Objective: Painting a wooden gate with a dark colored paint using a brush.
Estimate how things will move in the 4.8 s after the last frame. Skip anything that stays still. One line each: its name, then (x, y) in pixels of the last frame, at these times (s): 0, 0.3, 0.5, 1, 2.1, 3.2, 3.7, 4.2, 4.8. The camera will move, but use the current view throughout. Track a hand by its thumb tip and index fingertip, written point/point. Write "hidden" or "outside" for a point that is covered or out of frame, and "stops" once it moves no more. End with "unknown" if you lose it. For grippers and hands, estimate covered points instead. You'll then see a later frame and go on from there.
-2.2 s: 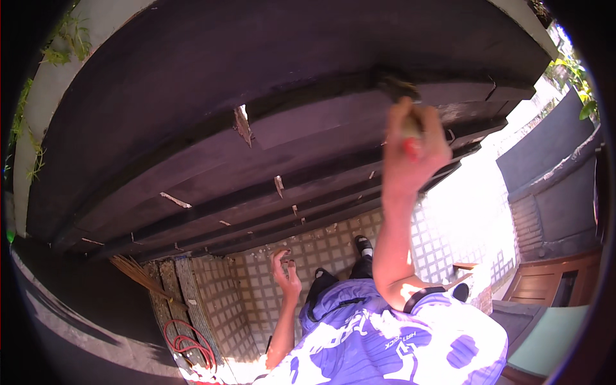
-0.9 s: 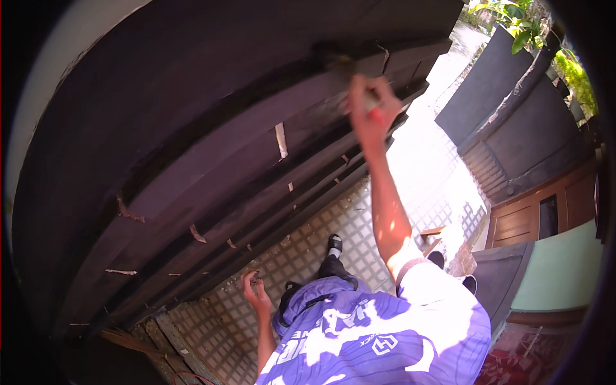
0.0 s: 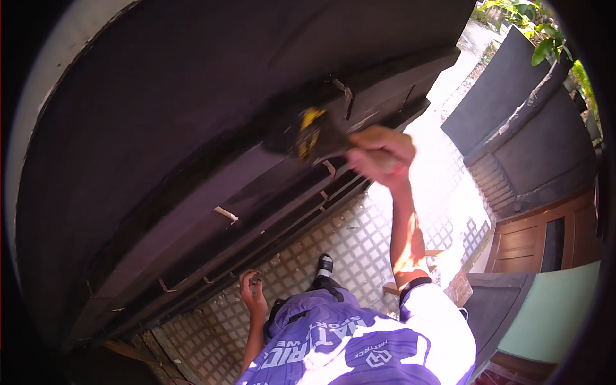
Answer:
wide paintbrush with red-tipped handle: (332, 142) (388, 120) (277, 217) (390, 274) (410, 330) (422, 296) (424, 291) (428, 291) (419, 296)
left hand: (259, 281)/(257, 274) (263, 274)/(263, 269) (264, 268)/(266, 262) (276, 256)/(280, 253) (404, 243)/(404, 242) (408, 282)/(405, 283) stops
right hand: (355, 150)/(362, 141) (388, 132)/(389, 133) (292, 234)/(299, 221) (399, 284)/(395, 283) (416, 330)/(410, 332) (418, 296)/(420, 298) (419, 292)/(422, 292) (422, 292)/(425, 292) (413, 298)/(418, 297)

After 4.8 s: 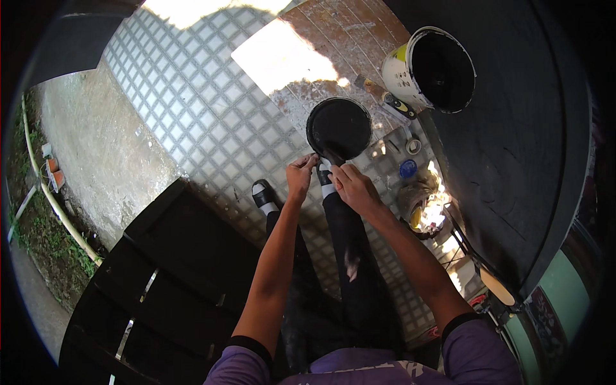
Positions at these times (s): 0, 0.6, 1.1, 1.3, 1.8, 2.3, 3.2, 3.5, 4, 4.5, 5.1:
wide paintbrush with red-tipped handle: (335, 160) (338, 165) (309, 149) (335, 114) (325, 127) (339, 161) (346, 171) (259, 250) (135, 367) (86, 368) outside
left hand: (313, 156)/(315, 156) (313, 156)/(315, 156) (312, 157)/(314, 156) (314, 155)/(316, 155) (312, 155)/(313, 155) (318, 153)/(319, 155) (282, 304)/(281, 304) (328, 310)/(330, 307) (273, 345)/(271, 339) (270, 342)/(268, 334) (301, 330)/(299, 320)
right hand: (338, 179)/(337, 170) (346, 175)/(350, 168) (314, 158)/(315, 151) (335, 118)/(340, 116) (333, 137)/(334, 129) (347, 168)/(348, 159) (367, 190)/(353, 179) (275, 256)/(264, 245) (146, 375)/(141, 363) (92, 370)/(83, 364) outside

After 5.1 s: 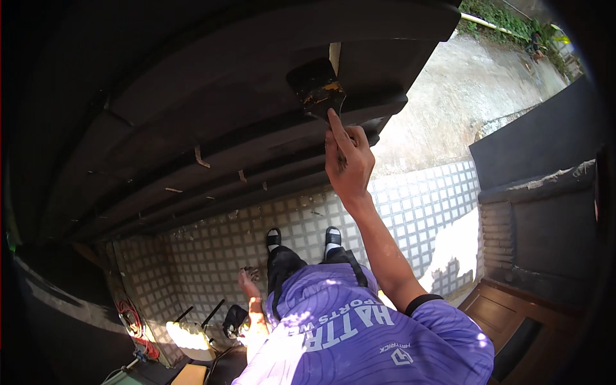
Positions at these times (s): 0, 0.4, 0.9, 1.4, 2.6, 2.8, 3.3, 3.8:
wide paintbrush with red-tipped handle: (326, 106) (323, 128) (304, 137) (292, 131) (279, 146) (270, 110) (287, 155) (313, 110)
left hand: (241, 270)/(246, 267) (236, 262)/(242, 259) (230, 242)/(235, 241) (224, 236)/(230, 235) (227, 236)/(235, 235) (230, 238)/(237, 238) (225, 244)/(232, 246) (223, 240)/(231, 241)
right hand: (332, 136)/(333, 111) (331, 146)/(327, 124) (308, 145)/(305, 129) (300, 141)/(301, 125) (283, 152)/(283, 138) (275, 131)/(279, 117) (289, 162)/(290, 159) (319, 122)/(313, 145)

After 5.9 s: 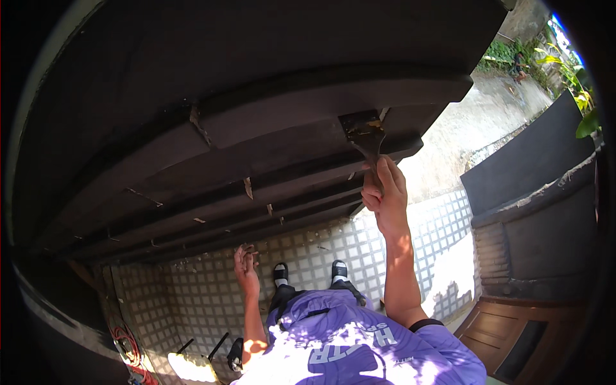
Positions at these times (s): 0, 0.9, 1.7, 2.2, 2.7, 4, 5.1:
wide paintbrush with red-tipped handle: (370, 146) (328, 188) (324, 169) (328, 174) (363, 163) (415, 146) (296, 206)
left hand: (249, 254)/(243, 244) (218, 222)/(207, 219) (224, 238)/(215, 230) (231, 242)/(223, 234) (238, 254)/(229, 246) (258, 281)/(248, 272) (249, 267)/(242, 261)
right hand: (381, 160)/(369, 169) (334, 192)/(326, 206) (329, 181)/(319, 201) (331, 185)/(321, 204) (365, 171)/(360, 192) (420, 157)/(419, 149) (310, 219)/(307, 202)

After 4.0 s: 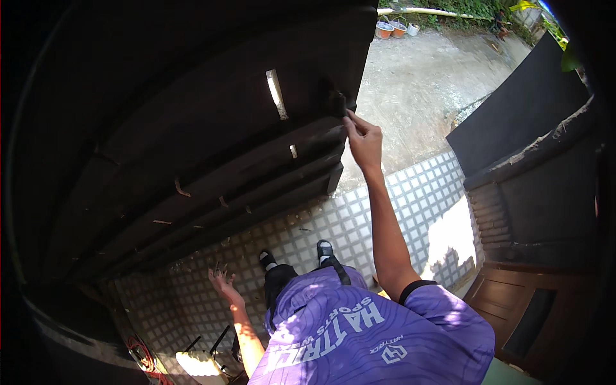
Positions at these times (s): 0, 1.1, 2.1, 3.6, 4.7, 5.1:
wide paintbrush with red-tipped handle: (341, 109) (212, 199) (199, 177) (290, 138) (164, 196) (133, 214)
left hand: (217, 273)/(211, 266) (214, 260)/(210, 256) (190, 249)/(188, 244) (226, 307)/(223, 304) (175, 321)/(176, 315) (152, 310)/(151, 305)
right hand: (347, 120)/(348, 111) (225, 209)/(222, 193) (206, 201)/(205, 182) (292, 148)/(296, 133) (167, 214)/(169, 193) (132, 223)/(134, 207)

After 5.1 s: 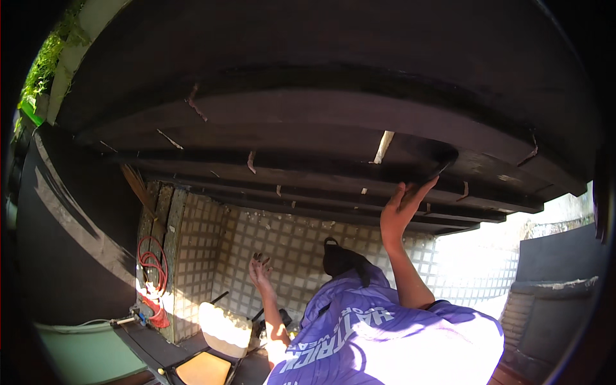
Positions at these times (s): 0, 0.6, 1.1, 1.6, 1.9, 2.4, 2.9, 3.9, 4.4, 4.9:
wide paintbrush with red-tipped handle: (424, 179) (387, 190) (365, 324) (364, 361) outside outside outside stops
left hand: (258, 264)/(253, 256) (256, 215)/(255, 208) (286, 213)/(292, 209) (377, 239)/(380, 238) (420, 274)/(421, 274) (439, 328)/(437, 328) (411, 316)/(409, 316) stops
right hand: (404, 184)/(438, 177) (374, 231)/(393, 193) (358, 332)/(360, 327) (364, 362)/(360, 360) outside outside outside outside stops

